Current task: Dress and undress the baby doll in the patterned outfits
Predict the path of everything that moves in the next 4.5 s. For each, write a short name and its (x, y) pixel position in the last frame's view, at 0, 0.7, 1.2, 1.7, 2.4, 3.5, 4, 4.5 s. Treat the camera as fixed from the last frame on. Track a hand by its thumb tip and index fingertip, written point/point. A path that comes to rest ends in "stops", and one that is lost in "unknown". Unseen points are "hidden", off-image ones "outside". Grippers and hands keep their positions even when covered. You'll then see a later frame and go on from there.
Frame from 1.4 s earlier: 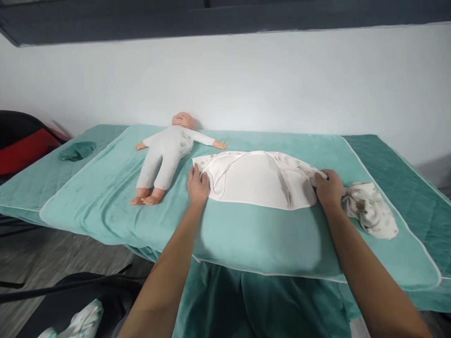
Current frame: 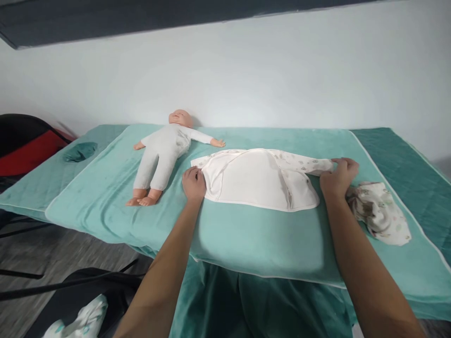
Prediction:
baby doll with white body: (168, 146) (168, 146) (168, 146) (168, 146) (168, 146) (167, 148) (222, 147) (258, 166)
left hand: (199, 172)/(203, 171) (204, 172)/(204, 173) (199, 172)/(200, 174) (200, 173)/(199, 171) (196, 175)/(197, 172) (150, 148)/(161, 155) (203, 153)/(212, 152) unknown
right hand: (328, 172)/(330, 160) (259, 172)/(255, 165) (226, 159)/(223, 157) (228, 155)/(226, 150) (253, 176)/(260, 164) (172, 122)/(178, 124) (225, 115)/(236, 113) (253, 133)/(263, 123)

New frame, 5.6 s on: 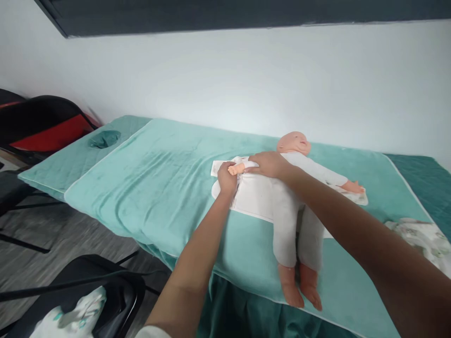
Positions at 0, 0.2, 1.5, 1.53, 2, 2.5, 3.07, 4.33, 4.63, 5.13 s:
baby doll with white body: (297, 192) (298, 191) (293, 187) (294, 187) (282, 180) (274, 181) (274, 179) (261, 177) (261, 177) (270, 185)
patterned long-sleeved baby shirt: (266, 195) (266, 196) (262, 194) (263, 194) (281, 193) (281, 191) (280, 189) (280, 183) (284, 185) (275, 177)
left hand: (234, 168)/(237, 166) (231, 169)/(232, 165) (245, 170)/(243, 172) (245, 170)/(244, 173) (257, 152)/(256, 159) unknown
right hand: (245, 169)/(252, 166) (246, 169)/(254, 167) (321, 169)/(318, 172) (320, 169)/(318, 172) (303, 171)/(303, 162) (291, 177)/(290, 166) (295, 180)/(291, 168) (375, 164)/(341, 171) (347, 170)/(325, 168) (302, 191)/(297, 180)

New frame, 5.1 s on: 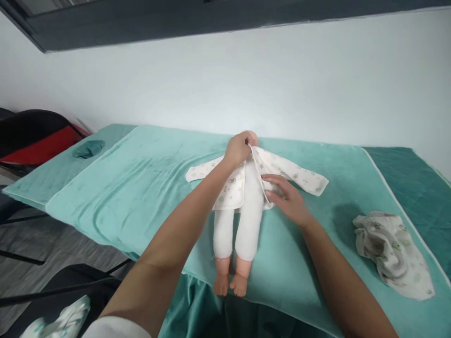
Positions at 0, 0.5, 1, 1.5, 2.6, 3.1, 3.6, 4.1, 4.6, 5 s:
patterned long-sleeved baby shirt: (250, 178) (247, 180) (242, 181) (243, 182) (240, 184) (238, 185) (243, 184) (248, 177) stops
left hand: (250, 150)/(251, 148) (246, 154)/(246, 152) (214, 186)/(216, 183) (217, 211)/(220, 208) (214, 213)/(218, 204) (208, 214)/(207, 215) (214, 182)/(222, 182) (228, 174)/(231, 169) (203, 161)/(213, 155) (189, 172)/(186, 167)
right hand: (266, 192)/(263, 181) (264, 202)/(265, 201) (266, 205)/(268, 210) (265, 215)/(271, 209) (265, 217)/(256, 201) (255, 223)/(246, 212) (277, 182)/(274, 183) (272, 177)/(272, 173) (297, 170)/(291, 168) (322, 184)/(331, 178)

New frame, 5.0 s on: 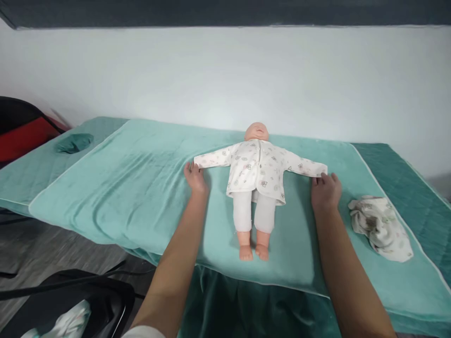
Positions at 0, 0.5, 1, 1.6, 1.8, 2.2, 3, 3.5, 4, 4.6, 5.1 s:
patterned long-sleeved baby shirt: (257, 168) (258, 168) (258, 168) (258, 168) (260, 171) (261, 171) (260, 178) stops
patterned baby pants: (381, 226) (381, 226) (381, 226) (381, 226) (381, 226) (381, 226) (321, 219) (257, 232) (228, 292) (221, 317) (247, 272)
left hand: (196, 165)/(192, 160) (232, 194)/(230, 185) (229, 195)/(230, 193) (220, 171)/(223, 176) (208, 180)/(204, 179) (229, 189)/(232, 184) (226, 204)/(232, 196) (254, 221)/(253, 193) unknown
right hand: (323, 174)/(329, 168) (276, 203)/(283, 185) (286, 197)/(289, 188) (296, 178)/(293, 180) (316, 184)/(320, 183) (328, 214)/(336, 204) (340, 211)/(335, 201) (279, 200)/(274, 185) unknown

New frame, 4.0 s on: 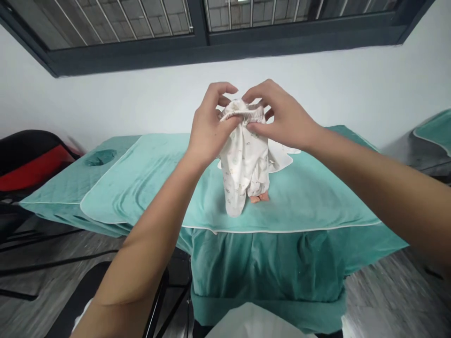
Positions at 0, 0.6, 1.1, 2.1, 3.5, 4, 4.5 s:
patterned baby pants: (244, 156) (243, 162) (250, 164) (260, 164) (256, 196) (258, 207) (257, 196)
left hand: (239, 118)/(237, 97) (241, 119)/(240, 114) (252, 136)/(249, 134) (262, 148)/(260, 146) (261, 180)/(261, 181) (264, 191)/(263, 190) (271, 181)/(265, 182)
right hand: (249, 128)/(239, 105) (245, 131)/(262, 134) (256, 158)/(263, 150) (262, 129)/(255, 140) (265, 182)/(263, 183) (266, 192)/(263, 191) (273, 179)/(269, 174)

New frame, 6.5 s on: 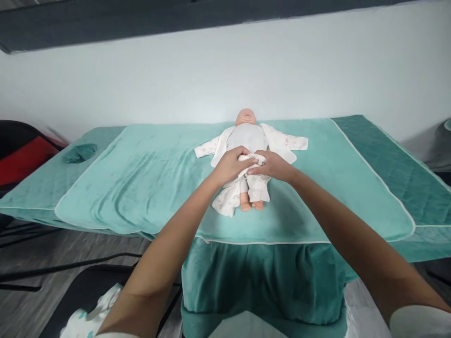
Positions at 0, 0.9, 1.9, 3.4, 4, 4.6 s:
patterned baby pants: (244, 185) (245, 178) (249, 186) (248, 204) (244, 199) (243, 186)
left hand: (256, 161)/(251, 160) (249, 150)/(248, 153) (247, 170)/(250, 171) (228, 211)/(234, 212) (224, 186)/(225, 188) (228, 162)/(227, 162)
right hand: (246, 172)/(251, 165) (246, 159)/(248, 156) (243, 169)/(247, 167) (244, 192)/(244, 189) (240, 189)/(243, 185) (245, 172)/(246, 171)

